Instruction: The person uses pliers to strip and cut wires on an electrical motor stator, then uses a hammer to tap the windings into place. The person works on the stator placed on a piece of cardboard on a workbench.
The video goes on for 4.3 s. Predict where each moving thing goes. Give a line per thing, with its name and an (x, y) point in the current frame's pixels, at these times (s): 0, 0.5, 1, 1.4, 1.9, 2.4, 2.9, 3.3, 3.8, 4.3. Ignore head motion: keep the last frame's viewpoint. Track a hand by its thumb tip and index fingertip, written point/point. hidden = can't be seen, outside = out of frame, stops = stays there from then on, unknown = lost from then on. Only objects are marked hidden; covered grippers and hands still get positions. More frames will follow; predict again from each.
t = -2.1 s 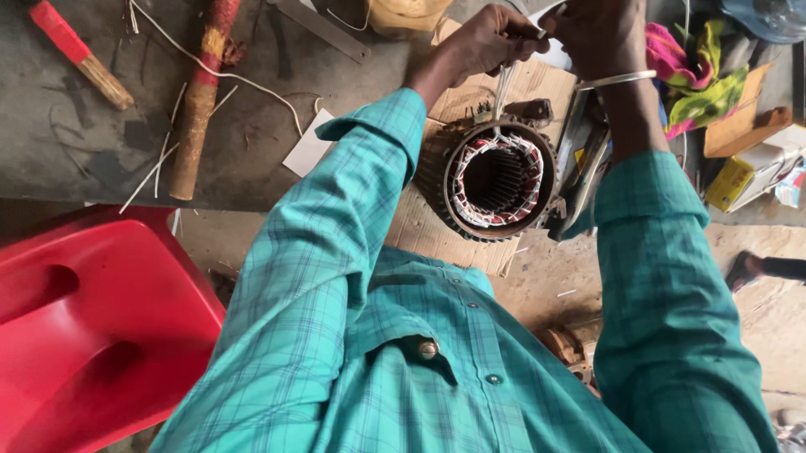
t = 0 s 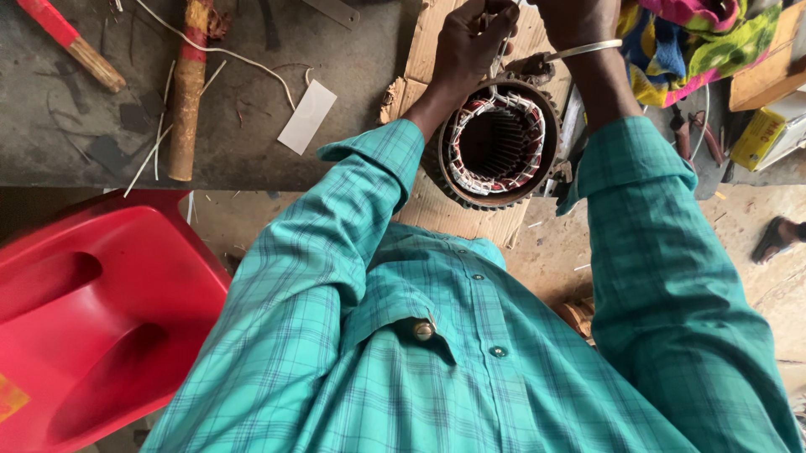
white stator lead wires: (497, 60) (491, 42) (488, 41) (484, 41) (485, 37) (483, 34) stops
left hand: (513, 14)/(517, 15) (516, 11)/(519, 16) (516, 19)/(519, 15) (514, 23)/(510, 15) (513, 25)/(510, 24) stops

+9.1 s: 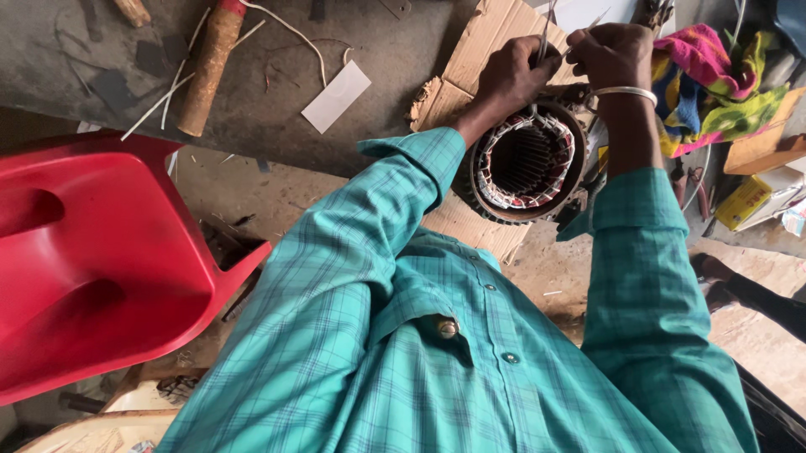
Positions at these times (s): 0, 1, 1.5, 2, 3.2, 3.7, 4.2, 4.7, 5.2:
right hand: (574, 33)/(571, 42) (581, 27)/(580, 37) (568, 34)/(577, 48) (566, 37)/(570, 48) (569, 36)/(563, 45) (558, 36)/(559, 51) stops

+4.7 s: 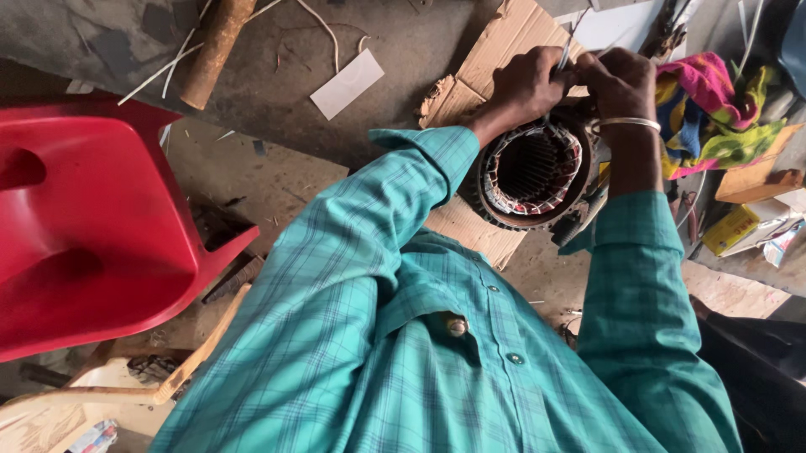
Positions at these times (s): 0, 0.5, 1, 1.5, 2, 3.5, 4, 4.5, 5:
white stator lead wires: (562, 65) (559, 65) (557, 68) (559, 61) (556, 80) (556, 82) (553, 85) (561, 74) (564, 73)
left hand: (575, 73)/(563, 76) (568, 77)/(558, 81) (571, 75)/(561, 79) (575, 72)/(562, 72) (616, 34)/(599, 24) (593, 2)/(575, 9) (578, 29)/(570, 33) (571, 41)/(571, 44) (572, 45)/(563, 40)
right hand: (580, 56)/(581, 66) (581, 55)/(583, 66) (583, 54)/(580, 69) (583, 54)/(578, 65) (578, 58)/(577, 61) (564, 83)/(564, 78) (565, 76)/(563, 77) (577, 77)/(580, 79) (583, 74)/(588, 82)

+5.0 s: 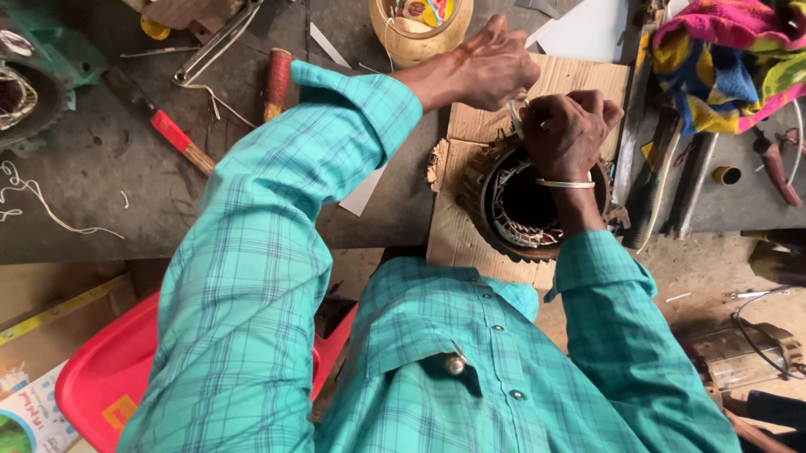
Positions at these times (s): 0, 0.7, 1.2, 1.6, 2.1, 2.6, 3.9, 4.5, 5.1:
left hand: (514, 88)/(503, 89) (522, 92)/(517, 93) (519, 104)/(519, 96) (520, 93)/(522, 92) (516, 61)/(515, 65) (517, 62)/(521, 57) (515, 52)/(523, 44) stops
right hand: (527, 112)/(536, 116) (527, 109)/(533, 114) (520, 113)/(533, 114) (522, 112)/(535, 116) (527, 97)/(535, 86) (536, 91)/(537, 91) (524, 73)/(528, 65) (523, 80)/(533, 79) (521, 86)/(526, 85)

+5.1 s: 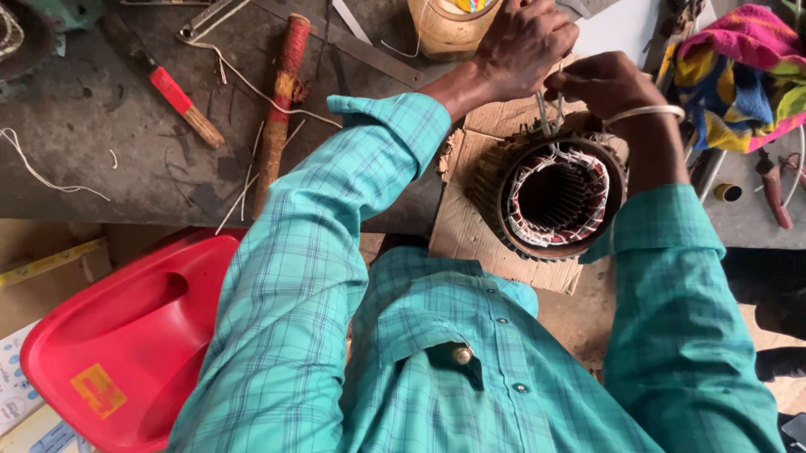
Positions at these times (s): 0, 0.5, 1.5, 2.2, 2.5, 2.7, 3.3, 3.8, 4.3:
left hand: (547, 47)/(558, 37) (543, 44)/(552, 37) (543, 44)/(552, 38) (549, 59)/(542, 60) (547, 61)/(543, 57) (544, 62)/(536, 63) stops
right hand: (552, 83)/(557, 83) (550, 88)/(558, 88) (548, 89)/(557, 91) (549, 96)/(562, 91) (548, 87)/(554, 86) (545, 94)/(559, 94) (545, 97)/(550, 98) (545, 104)/(559, 100) (538, 89)/(551, 92)

